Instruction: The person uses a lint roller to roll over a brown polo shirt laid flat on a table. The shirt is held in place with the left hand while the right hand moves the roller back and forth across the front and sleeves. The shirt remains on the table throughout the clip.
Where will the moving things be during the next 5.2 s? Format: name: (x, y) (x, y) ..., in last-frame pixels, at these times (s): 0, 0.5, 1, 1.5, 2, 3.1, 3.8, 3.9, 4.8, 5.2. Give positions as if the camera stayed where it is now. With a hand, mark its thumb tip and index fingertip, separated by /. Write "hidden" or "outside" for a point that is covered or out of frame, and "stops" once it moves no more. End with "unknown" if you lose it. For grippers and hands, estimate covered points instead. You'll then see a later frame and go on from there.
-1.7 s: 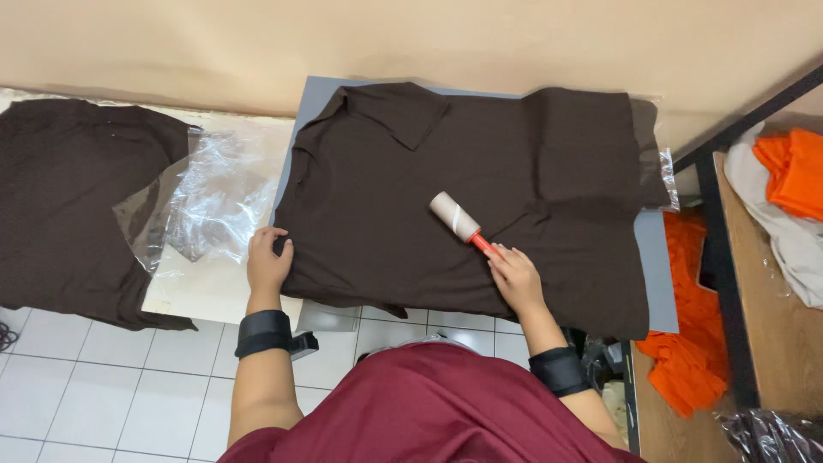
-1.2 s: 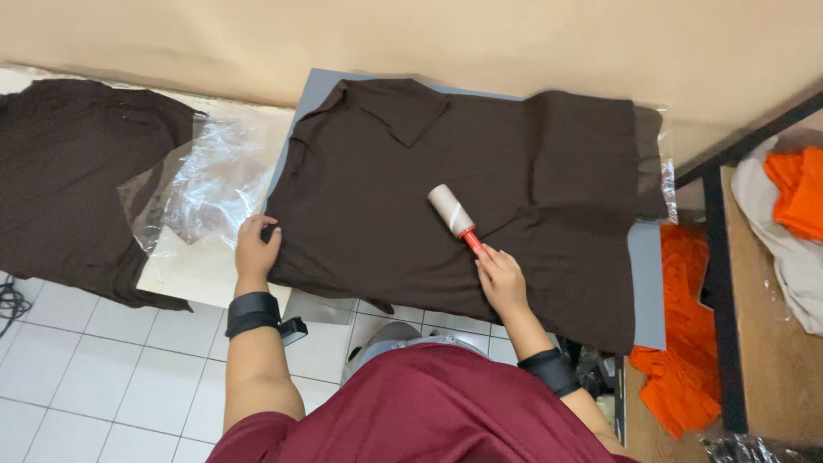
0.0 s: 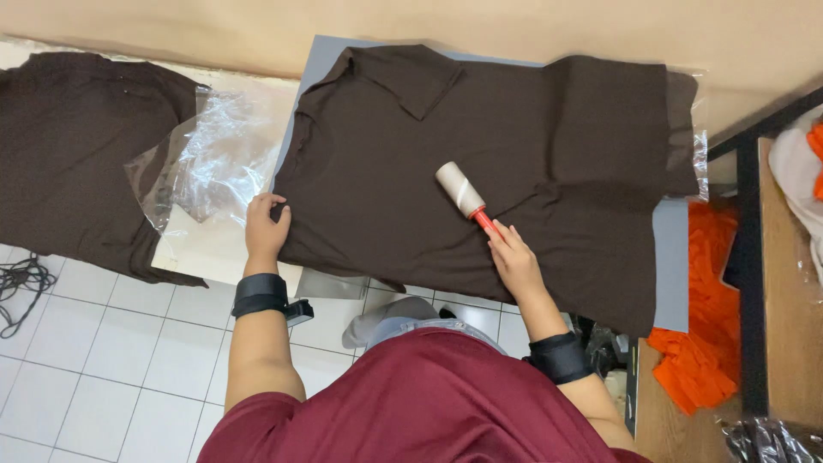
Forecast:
lint roller with red handle: (468, 199) (527, 187) (422, 186) (414, 203) (551, 240) (490, 221) (516, 204) (529, 201) (495, 219) (530, 200)
left hand: (287, 209)/(282, 202) (296, 209)/(291, 201) (308, 204)/(310, 192) (311, 204)/(312, 192) (305, 206)/(306, 195) (295, 213)/(295, 205) stops
right hand: (493, 244)/(492, 230) (526, 230)/(533, 215) (420, 235)/(424, 217) (424, 252)/(423, 235) (542, 284)/(550, 271) (513, 254)/(522, 236) (527, 241)/(538, 225) (534, 237)/(547, 222) (520, 247)/(522, 233) (532, 240)/(537, 224)

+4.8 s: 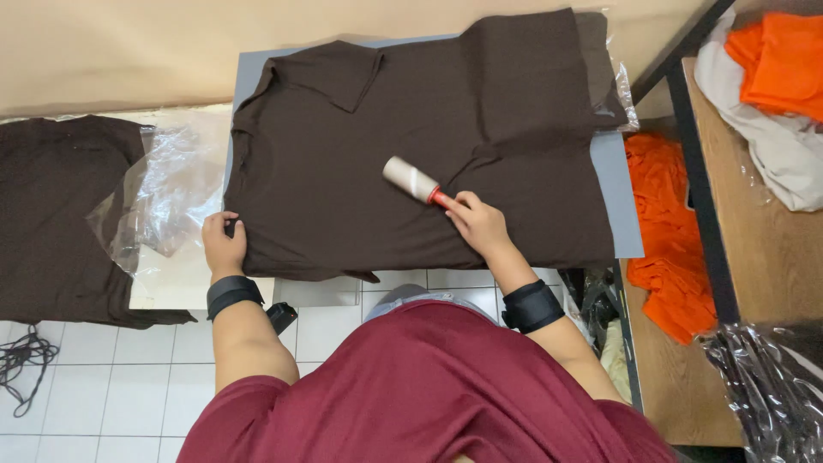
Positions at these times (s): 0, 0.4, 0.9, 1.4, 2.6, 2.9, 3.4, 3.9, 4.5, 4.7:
lint roller with red handle: (422, 186) (453, 161) (430, 165) (432, 172) (430, 165) (417, 170) (453, 160) (434, 168) (436, 161) (418, 166)
left hand: (239, 223)/(235, 217) (239, 225)/(235, 220) (235, 221)/(229, 216) (239, 218)/(236, 212) (253, 219)/(252, 209) (245, 221)/(243, 213) (234, 228)/(232, 221) (235, 232)/(232, 225) (231, 222)/(229, 214) (229, 221)/(228, 211)
right hand: (452, 208)/(450, 194) (464, 200)/(464, 183) (447, 199)/(445, 184) (455, 201)/(453, 186) (432, 204)/(436, 184) (428, 211)/(426, 192) (464, 200)/(466, 181) (451, 209)/(448, 188) (449, 199)/(451, 180) (422, 206)/(427, 188)

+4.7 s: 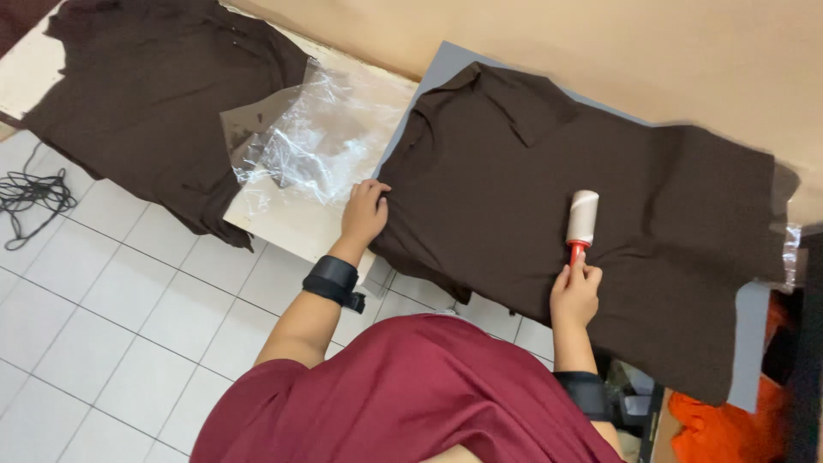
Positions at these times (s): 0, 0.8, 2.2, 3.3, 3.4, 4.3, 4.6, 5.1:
lint roller with red handle: (580, 230) (580, 243) (574, 264) (556, 241) (513, 247) (457, 210) (533, 202) (505, 212)
left hand: (383, 200)/(387, 190) (406, 208)/(407, 189) (390, 212)/(392, 192) (393, 207)/(394, 187) (393, 207)/(394, 187) (410, 205)/(411, 186) (412, 206)/(412, 187) (396, 214)/(397, 197)
right hand: (565, 267)/(578, 254) (553, 274)/(571, 260) (585, 307)/(591, 289) (559, 285)/(567, 267) (529, 290)/(531, 272) (463, 251)/(469, 233) (527, 242)/(540, 226) (519, 255)/(521, 233)

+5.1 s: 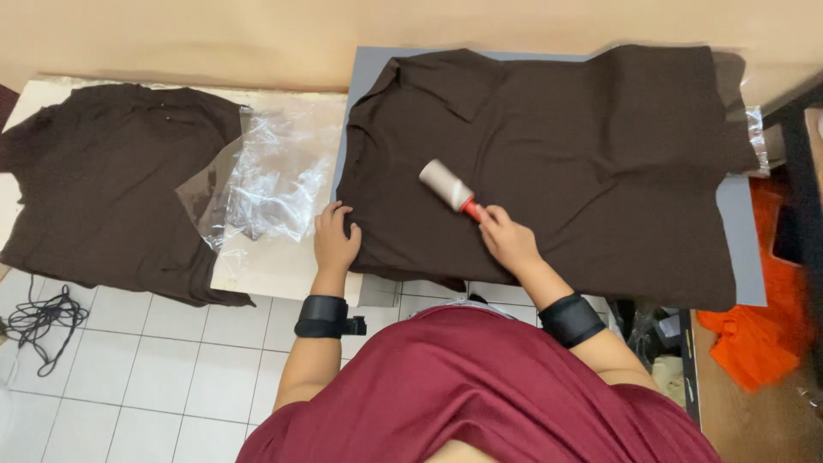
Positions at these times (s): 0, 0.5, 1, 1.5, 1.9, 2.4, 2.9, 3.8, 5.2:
lint roller with red handle: (455, 193) (579, 178) (546, 185) (513, 210) (521, 199) (497, 220) (440, 233) (549, 194) (554, 195)
right hand: (482, 229)/(477, 208) (577, 221)/(586, 202) (562, 223)/(564, 205) (547, 236)/(541, 222) (526, 242)/(531, 222) (499, 264)/(504, 245) (457, 273)/(454, 256) (566, 234)/(567, 215) (568, 236)/(570, 218)

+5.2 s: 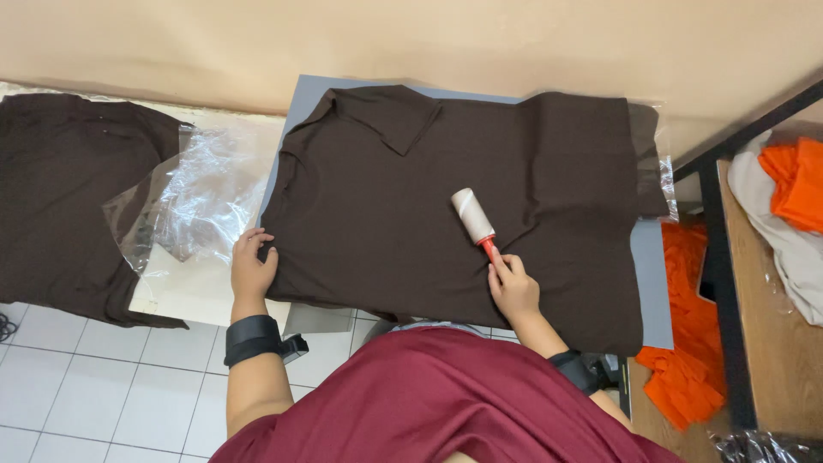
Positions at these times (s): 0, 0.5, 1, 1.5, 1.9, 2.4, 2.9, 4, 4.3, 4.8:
lint roller with red handle: (478, 226) (480, 218) (404, 225) (400, 220) (398, 220) (366, 220) (351, 230) (401, 228) (452, 216) (438, 218)
left hand: (273, 251)/(271, 240) (277, 249)/(274, 237) (282, 247)/(282, 235) (290, 249)/(289, 235) (295, 252)/(292, 236) (297, 252)/(293, 237) (292, 250)/(287, 238) (282, 247)/(279, 238) stops
right hand: (491, 267)/(492, 250) (496, 258)/(496, 239) (418, 266)/(418, 249) (402, 263)/(404, 247) (398, 261)/(403, 243) (380, 261)/(379, 242) (375, 266)/(373, 249) (421, 269)/(418, 251) (454, 258)/(459, 240) (441, 259)/(444, 244)

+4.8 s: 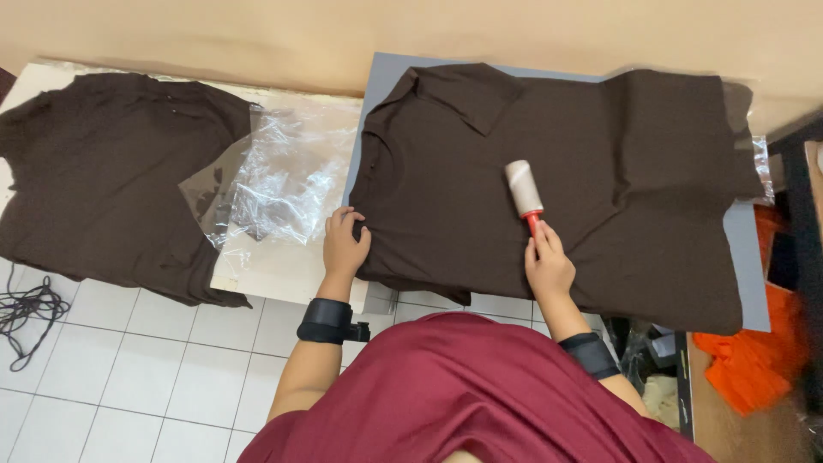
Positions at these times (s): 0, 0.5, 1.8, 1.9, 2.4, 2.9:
lint roller with red handle: (527, 199) (492, 208) (507, 187) (509, 188) (512, 191) (523, 193)
right hand: (529, 241)/(534, 225) (512, 245)/(511, 231) (520, 226)/(522, 207) (522, 226)/(524, 207) (526, 230)/(530, 211) (532, 234)/(553, 209)

